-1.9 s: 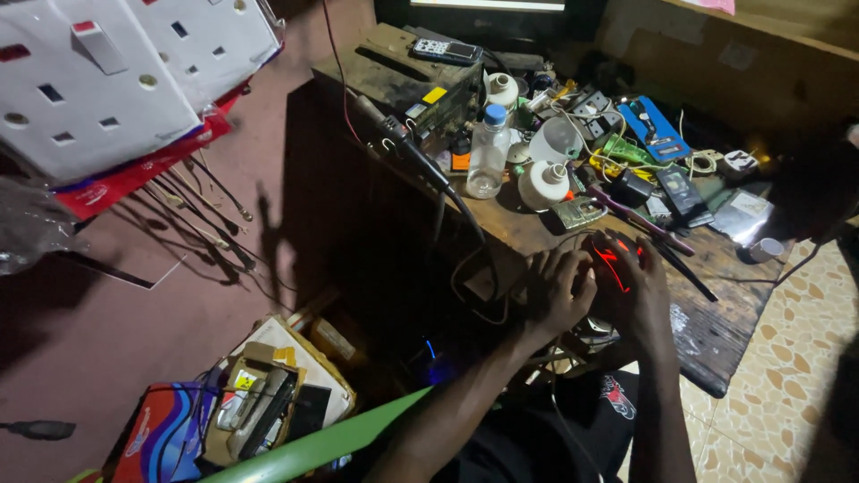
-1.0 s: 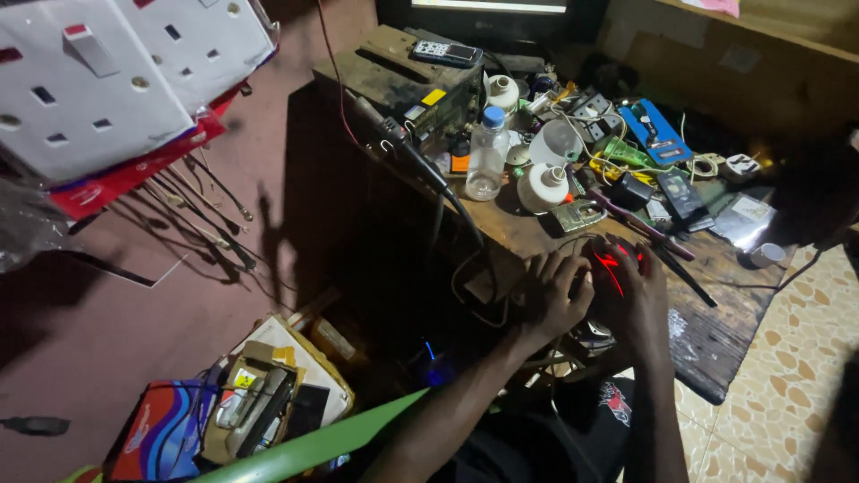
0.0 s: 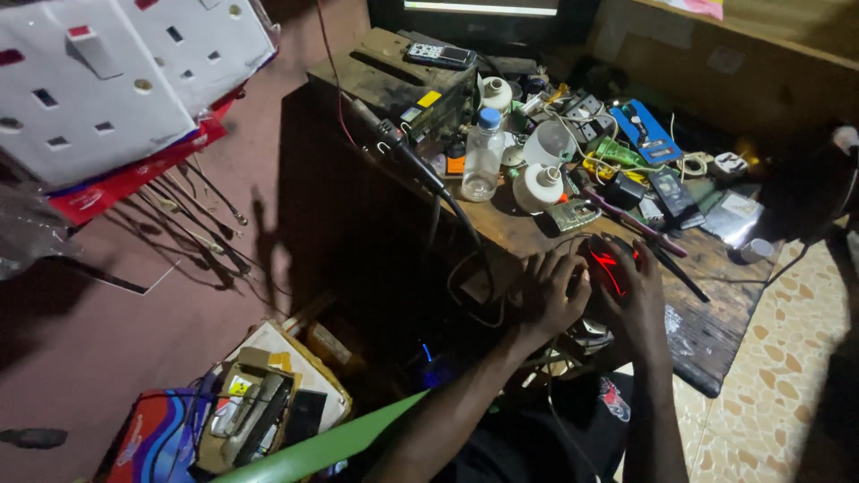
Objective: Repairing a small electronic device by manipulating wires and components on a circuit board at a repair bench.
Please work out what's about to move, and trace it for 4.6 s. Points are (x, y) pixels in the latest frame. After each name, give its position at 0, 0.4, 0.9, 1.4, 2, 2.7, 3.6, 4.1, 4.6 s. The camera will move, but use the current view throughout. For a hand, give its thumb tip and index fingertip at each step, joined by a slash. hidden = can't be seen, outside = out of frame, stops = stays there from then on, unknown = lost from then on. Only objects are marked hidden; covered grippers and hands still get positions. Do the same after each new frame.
right hand: (599, 288)/(608, 243) (595, 292)/(601, 245) (595, 287)/(602, 244) (602, 306)/(603, 248) (589, 276)/(598, 242) (591, 276)/(601, 241) (595, 279)/(610, 242) (599, 272)/(611, 245) (599, 274)/(610, 244)

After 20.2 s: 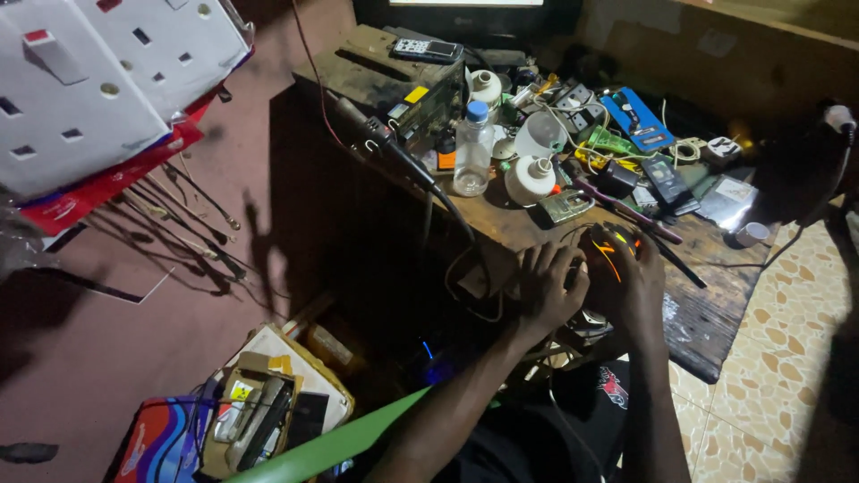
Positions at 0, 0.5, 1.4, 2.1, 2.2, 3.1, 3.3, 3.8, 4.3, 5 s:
right hand: (602, 259)/(610, 238) (595, 259)/(606, 231) (598, 263)/(607, 233) (599, 285)/(609, 230) (594, 260)/(605, 228) (596, 260)/(606, 232) (594, 264)/(605, 234) (597, 265)/(606, 235) (595, 265)/(606, 232) (607, 287)/(611, 234)

